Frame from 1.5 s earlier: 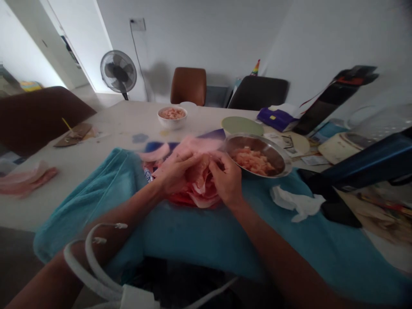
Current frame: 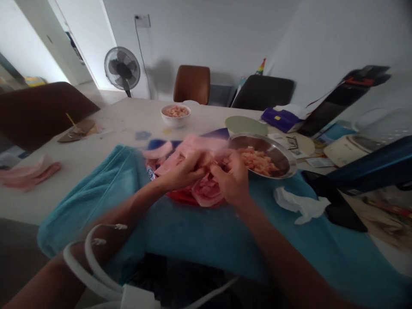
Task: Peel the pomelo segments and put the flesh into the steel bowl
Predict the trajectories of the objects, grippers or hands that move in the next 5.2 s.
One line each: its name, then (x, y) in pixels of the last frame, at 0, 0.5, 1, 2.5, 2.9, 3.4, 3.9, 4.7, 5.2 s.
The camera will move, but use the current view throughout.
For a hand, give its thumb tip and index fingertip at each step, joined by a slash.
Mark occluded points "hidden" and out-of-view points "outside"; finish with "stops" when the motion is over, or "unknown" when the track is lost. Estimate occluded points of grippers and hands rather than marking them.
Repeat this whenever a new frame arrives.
pink pomelo segment: (207, 160) (206, 161) (202, 160) (201, 164) (205, 164) (204, 161) (197, 161) (194, 162) (195, 164)
right hand: (210, 166)/(216, 157) (208, 166)/(213, 159) (209, 165)/(208, 155) (203, 172)/(199, 157) (207, 172)/(204, 159) (213, 153)/(212, 160) (214, 158)/(216, 166) (225, 151)/(230, 170) (229, 139)/(234, 165)

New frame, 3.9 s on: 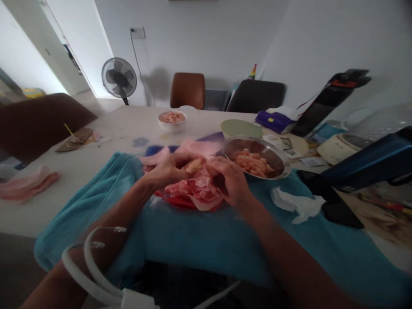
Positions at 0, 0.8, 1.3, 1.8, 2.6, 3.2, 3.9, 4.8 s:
pink pomelo segment: (194, 166) (190, 167) (191, 169) (201, 166) (216, 161) (205, 156) (193, 150) (194, 150)
right hand: (209, 162)/(212, 170) (219, 155)/(226, 173) (223, 143)/(230, 168) (225, 146)/(235, 162) (234, 144)/(219, 149) (245, 143)/(219, 140) (248, 140)/(228, 139) (260, 142)/(260, 140)

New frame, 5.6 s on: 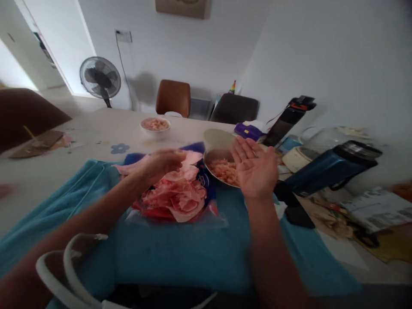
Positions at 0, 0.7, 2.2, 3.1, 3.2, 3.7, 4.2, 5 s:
pink pomelo segment: (176, 159) (177, 161) (187, 162) (190, 167) (191, 168) (191, 167) (192, 167) (193, 161)
left hand: (185, 158)/(183, 155) (189, 159)/(186, 158) (196, 167)/(193, 168) (198, 169)/(196, 165) (196, 167)/(194, 166) (198, 169)/(201, 161) (199, 168)/(201, 158) (195, 165)/(197, 165)
right hand: (269, 142)/(250, 141) (223, 156)/(224, 148) (195, 167)/(196, 164) (203, 162)/(205, 164) (209, 160)/(211, 163) (229, 156)/(230, 152) (217, 159)/(212, 154) (202, 160)/(202, 161)

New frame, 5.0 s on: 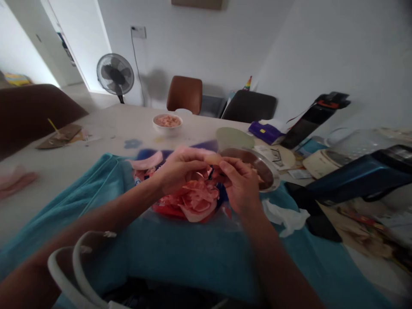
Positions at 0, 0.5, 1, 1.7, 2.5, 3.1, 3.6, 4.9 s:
pink pomelo segment: (211, 160) (191, 182) (191, 182) (191, 182) (191, 182) (191, 181) (192, 182) (174, 176)
left hand: (211, 165)/(213, 164) (212, 160)/(214, 164) (216, 163)/(212, 168) (211, 168)/(211, 166) (211, 151)/(210, 152) (184, 187)/(183, 186) (178, 184)/(185, 178) (178, 160)/(178, 180)
right hand: (219, 160)/(218, 161) (219, 160)/(219, 161) (213, 165)/(213, 163) (221, 160)/(218, 168) (265, 148)/(260, 151) (197, 183)/(191, 173) (190, 184)/(187, 173) (184, 180)/(187, 169)

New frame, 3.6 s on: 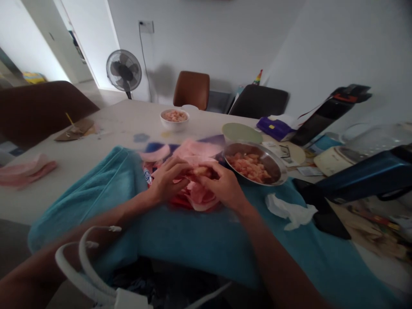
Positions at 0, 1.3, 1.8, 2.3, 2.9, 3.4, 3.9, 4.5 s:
pink pomelo segment: (200, 172) (183, 165) (181, 163) (194, 162) (189, 159) stops
left hand: (186, 175)/(193, 170) (185, 152)/(186, 172) unknown
right hand: (197, 176)/(194, 165) (191, 171)/(194, 161) (183, 173)/(188, 184) (192, 170)/(197, 177) (193, 168)/(194, 179) (190, 173)/(193, 172) (194, 170)/(199, 179) (196, 172)/(197, 175)

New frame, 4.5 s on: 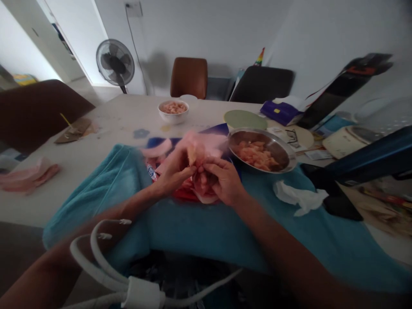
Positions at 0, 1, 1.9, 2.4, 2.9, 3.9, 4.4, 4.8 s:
left hand: (198, 168)/(192, 161) (199, 169)/(194, 163) (199, 168)/(192, 163) (192, 167)/(196, 153) (193, 169)/(200, 155) (200, 167)/(204, 156) (200, 168)/(201, 159) (201, 172)/(203, 160)
right hand: (201, 165)/(202, 168) (205, 169)/(206, 169) (204, 168)/(203, 171) (212, 155)/(209, 155) (211, 156)/(206, 152) (201, 162)/(204, 167) (210, 157)/(207, 160) (205, 160)/(206, 162)

